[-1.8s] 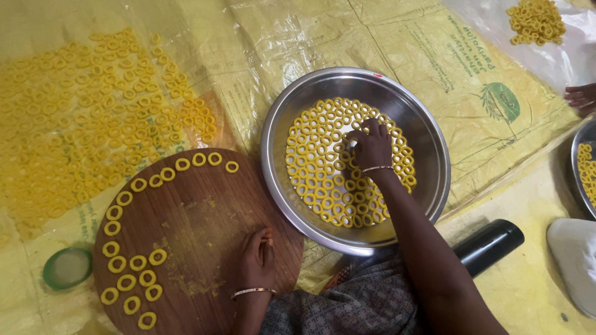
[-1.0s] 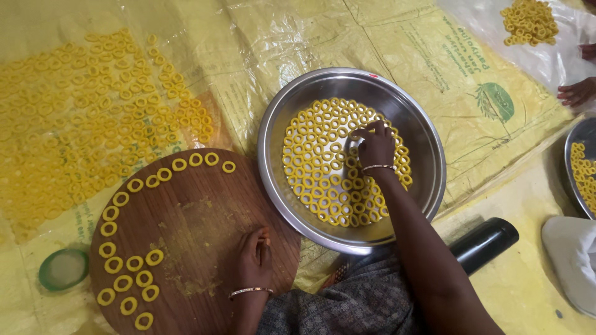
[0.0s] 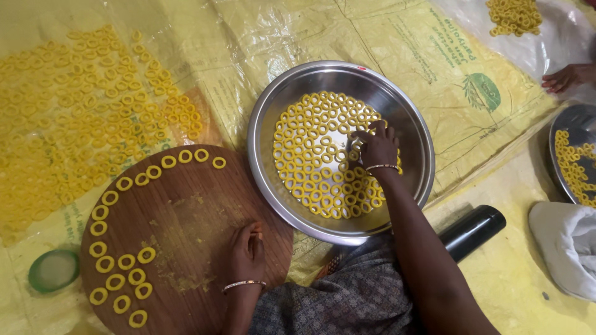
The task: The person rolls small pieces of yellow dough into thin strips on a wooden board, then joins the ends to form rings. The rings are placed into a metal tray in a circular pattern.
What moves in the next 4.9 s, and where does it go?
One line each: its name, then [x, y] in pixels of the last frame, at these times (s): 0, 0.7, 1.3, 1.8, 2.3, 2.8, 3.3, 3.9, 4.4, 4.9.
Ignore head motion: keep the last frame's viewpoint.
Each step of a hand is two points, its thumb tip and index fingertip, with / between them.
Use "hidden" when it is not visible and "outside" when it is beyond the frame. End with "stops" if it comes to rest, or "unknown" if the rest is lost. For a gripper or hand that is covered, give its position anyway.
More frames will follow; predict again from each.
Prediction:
small yellow dough ring: [340, 156] [340, 156] [340, 156] [372, 158] hidden hidden hidden hidden hidden hidden
right hand: [365, 147]/[354, 134] [373, 157]/[360, 149] [375, 156]/[362, 146] [380, 165]/[366, 152] [376, 169]/[362, 161] [380, 169]/[371, 159] [372, 178]/[357, 173] [377, 174]/[366, 166] [359, 176]/[350, 171] [362, 175]/[353, 171]

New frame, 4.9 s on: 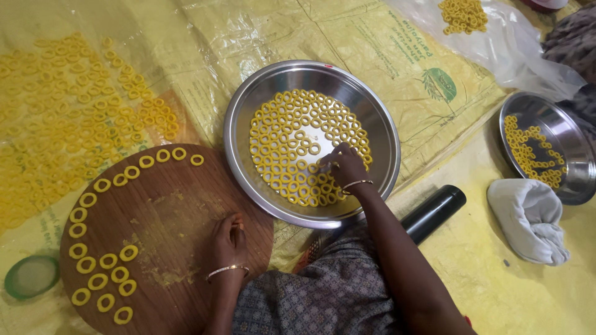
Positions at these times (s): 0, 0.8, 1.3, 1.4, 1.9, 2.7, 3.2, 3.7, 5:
small yellow dough ring: [314, 148] [314, 148] [314, 148] [314, 148] [314, 148] [314, 148] [314, 148] [294, 157] hidden
right hand: [332, 168]/[323, 164] [332, 171]/[317, 168] [329, 169]/[315, 166] [322, 170]/[306, 165] [321, 175]/[309, 172] [314, 174]/[297, 168] [326, 164]/[312, 152] [311, 168]/[297, 155] [308, 158]/[307, 154]

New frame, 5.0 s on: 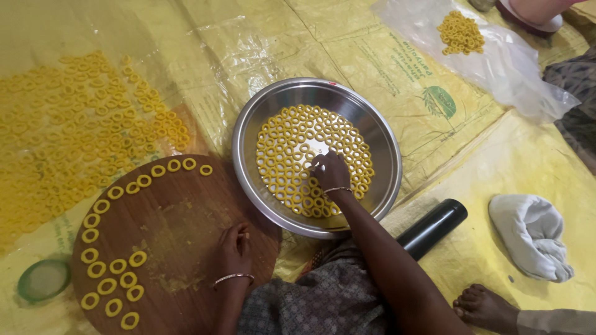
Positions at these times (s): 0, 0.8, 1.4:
left hand: [247, 235]/[245, 226] [229, 294]/[219, 282] outside
right hand: [316, 170]/[315, 166] [294, 202]/[289, 200] [296, 284]/[287, 278]

